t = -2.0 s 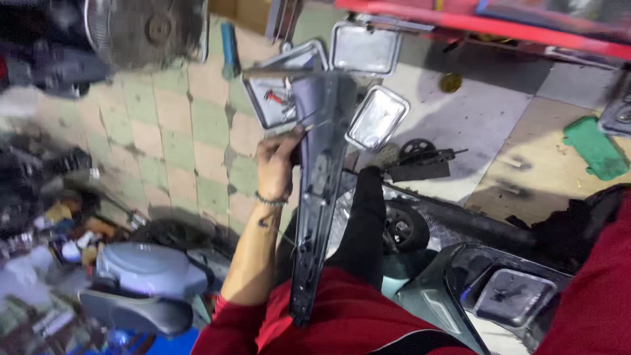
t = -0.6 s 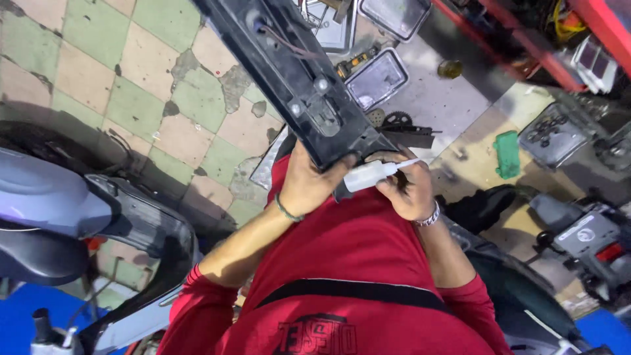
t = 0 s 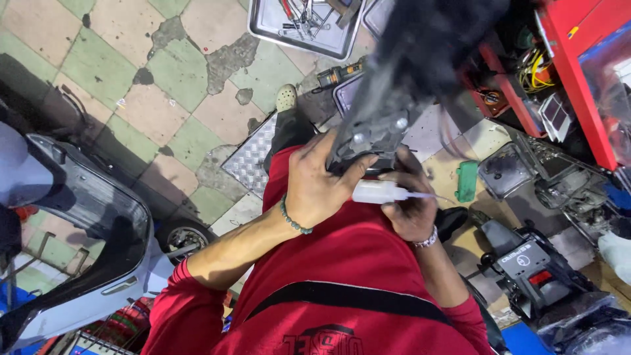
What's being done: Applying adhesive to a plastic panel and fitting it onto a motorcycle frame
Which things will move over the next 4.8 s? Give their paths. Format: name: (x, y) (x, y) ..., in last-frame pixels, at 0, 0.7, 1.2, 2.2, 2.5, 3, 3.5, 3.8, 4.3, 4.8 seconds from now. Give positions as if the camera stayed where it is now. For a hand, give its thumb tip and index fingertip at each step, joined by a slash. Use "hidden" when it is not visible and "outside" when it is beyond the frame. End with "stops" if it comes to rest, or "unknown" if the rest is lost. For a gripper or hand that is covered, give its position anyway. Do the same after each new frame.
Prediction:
long dark plastic body panel: (414, 64) (499, 81) (489, 104) (498, 111) (499, 110) (501, 110) (503, 100) (502, 90) stops
small white glue bottle with nozzle: (377, 192) (418, 175) (436, 189) (436, 197) (436, 197) (434, 197) (448, 202) (463, 203) (455, 198) (454, 197)
left hand: (375, 155)/(359, 138) (340, 143)/(354, 111) (340, 160)/(361, 114) (347, 163)/(371, 118) (350, 161)/(370, 116) (351, 161)/(371, 115) (349, 157)/(369, 113) stops
right hand: (384, 206)/(386, 177) (400, 187)/(432, 159) (413, 185)/(449, 172) (417, 189)/(446, 180) (416, 185)/(438, 182) (422, 195)/(441, 177) (430, 197)/(459, 182) (440, 192)/(472, 181) (434, 189)/(463, 178) (437, 192)/(459, 174)

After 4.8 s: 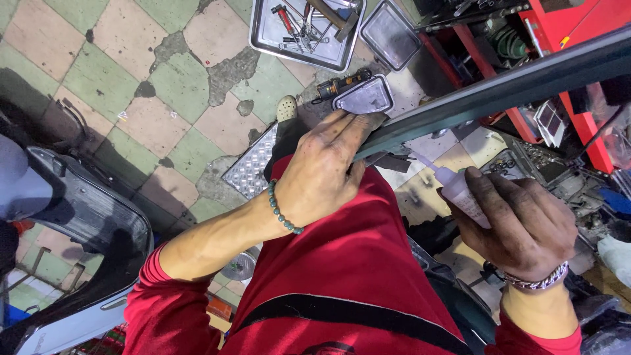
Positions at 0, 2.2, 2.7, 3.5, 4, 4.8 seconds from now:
long dark plastic body panel: (508, 91) (444, 56) (307, 41) outside outside outside
small white glue bottle with nozzle: (465, 196) (589, 143) (368, 133) (208, 45) (205, 26) (207, 27)
left hand: (359, 163)/(379, 116) (441, 155)/(433, 144) (324, 126)/(315, 110) (155, 30)/(158, 9) outside outside
right hand: (449, 193)/(470, 174) (585, 146)/(602, 151) (340, 132)/(348, 110) (189, 48)/(197, 29) (188, 29)/(199, 22) (198, 24)/(207, 21)

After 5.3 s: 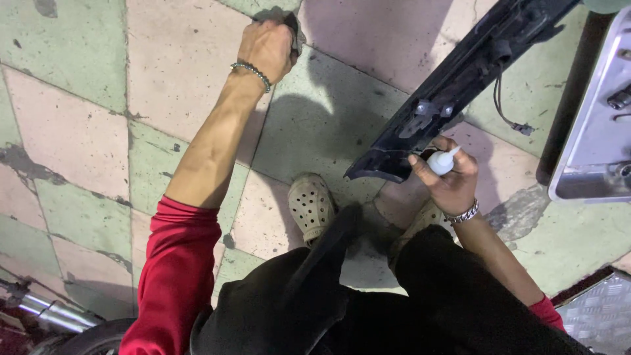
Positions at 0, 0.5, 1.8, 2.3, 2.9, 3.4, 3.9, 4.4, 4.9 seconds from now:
long dark plastic body panel: (473, 64) (488, 73) (441, 72) (436, 73) (437, 75) (425, 69) (446, 76) (426, 81) (422, 82)
small white glue bottle with nozzle: (441, 162) (444, 156) (435, 159) (434, 159) (435, 158) (436, 155) (443, 151) (431, 156) (426, 157)
left hand: (286, 52)/(281, 55) (299, 53)/(299, 56) (385, 143)/(386, 131) (395, 142)/(400, 132) (387, 134)/(395, 130) (378, 139)/(379, 127) (286, 48)/(287, 42) (280, 53)/(288, 45) (276, 29)/(273, 28)
right hand: (413, 158)/(433, 146) (413, 145)/(445, 133) (400, 143)/(424, 130) (398, 143)/(424, 129) (400, 142)/(426, 127) (403, 138)/(429, 125) (414, 147)/(450, 141) (403, 148)/(419, 134) (396, 150)/(415, 137)

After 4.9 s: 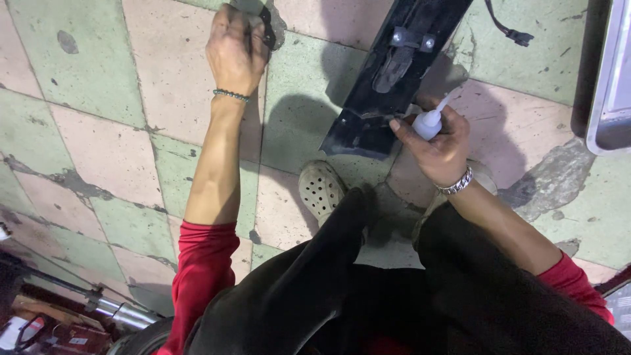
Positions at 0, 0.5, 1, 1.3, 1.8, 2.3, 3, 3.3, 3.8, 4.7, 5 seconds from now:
long dark plastic body panel: (409, 44) (411, 43) (393, 26) (391, 26) (394, 24) (390, 21) (385, 20) (381, 18) (397, 22) (410, 12) (451, 29)
small white glue bottle with nozzle: (427, 124) (420, 125) (403, 124) (402, 123) (405, 125) (405, 131) (408, 133) (398, 128) (412, 117) (427, 104) (433, 102)
left hand: (257, 24)/(255, 23) (319, 92)/(324, 95) (380, 117)/(380, 102) (381, 118)/(380, 103) (385, 121)/(382, 108) (382, 120)/(383, 110) (388, 123)/(384, 107) (389, 121)/(384, 109) (331, 122)/(311, 72) (360, 101)/(353, 80) (364, 112)/(361, 94)
right hand: (394, 123)/(412, 105) (387, 122)/(406, 102) (359, 117)/(384, 93) (364, 117)/(390, 90) (368, 116)/(393, 91) (372, 118)/(398, 98) (374, 113)/(391, 87) (368, 120)/(392, 103) (377, 109)/(397, 89) (396, 98)/(417, 76) (400, 98)/(420, 73)

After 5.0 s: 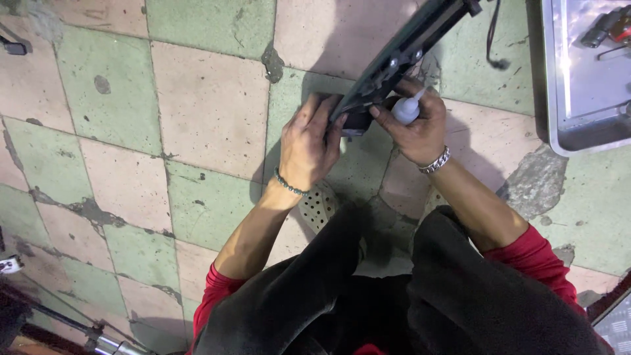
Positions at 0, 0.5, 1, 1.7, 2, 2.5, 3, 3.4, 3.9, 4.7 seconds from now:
long dark plastic body panel: (409, 47) (416, 48) (458, 54) (463, 60) (506, 69) (498, 75) (501, 54) (494, 57) (483, 74) (465, 72)
small white glue bottle with nozzle: (406, 109) (447, 135) (447, 132) (444, 134) (443, 133) (434, 122) (426, 119) (409, 134) (471, 155) (467, 163)
left hand: (345, 115)/(341, 100) (345, 111)/(343, 98) (361, 119)/(362, 103) (363, 146)/(342, 104) (367, 164)/(335, 126) (391, 115)/(389, 98) (391, 105)/(382, 90) (376, 103)/(366, 88) (376, 107)/(362, 83) (381, 103)/(370, 86)
right hand: (379, 109)/(393, 86) (429, 144)/(442, 111) (405, 129)/(423, 109) (408, 124)/(427, 127) (408, 123)/(426, 122) (398, 112)/(419, 116) (395, 112)/(414, 112) (390, 138)/(399, 119) (449, 171)/(473, 127) (437, 168)/(471, 133)

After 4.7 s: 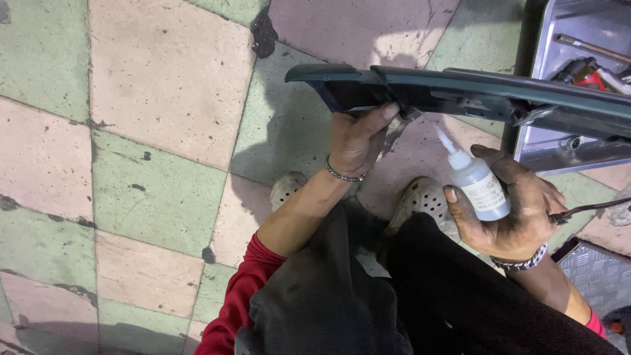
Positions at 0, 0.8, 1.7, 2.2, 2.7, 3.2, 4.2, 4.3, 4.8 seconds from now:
long dark plastic body panel: (488, 97) (486, 95) (491, 93) (491, 93) (496, 92) (508, 89) (505, 85) stops
small white glue bottle with nozzle: (479, 187) (483, 185) (486, 186) (485, 186) (487, 187) (473, 168) stops
left hand: (392, 110)/(384, 89) (400, 110)/(398, 108) (402, 111)/(397, 112) (404, 113)/(395, 88) (406, 112)/(405, 109) (415, 116)/(414, 107) (417, 115)/(413, 103) (415, 114)/(414, 105) (415, 113)/(408, 114)
right hand: (447, 188)/(487, 159) (451, 182)/(485, 156) (454, 185)/(492, 153) (453, 184)/(487, 152) (455, 183)/(493, 156) (442, 165)/(483, 138) (445, 163)/(488, 131) stops

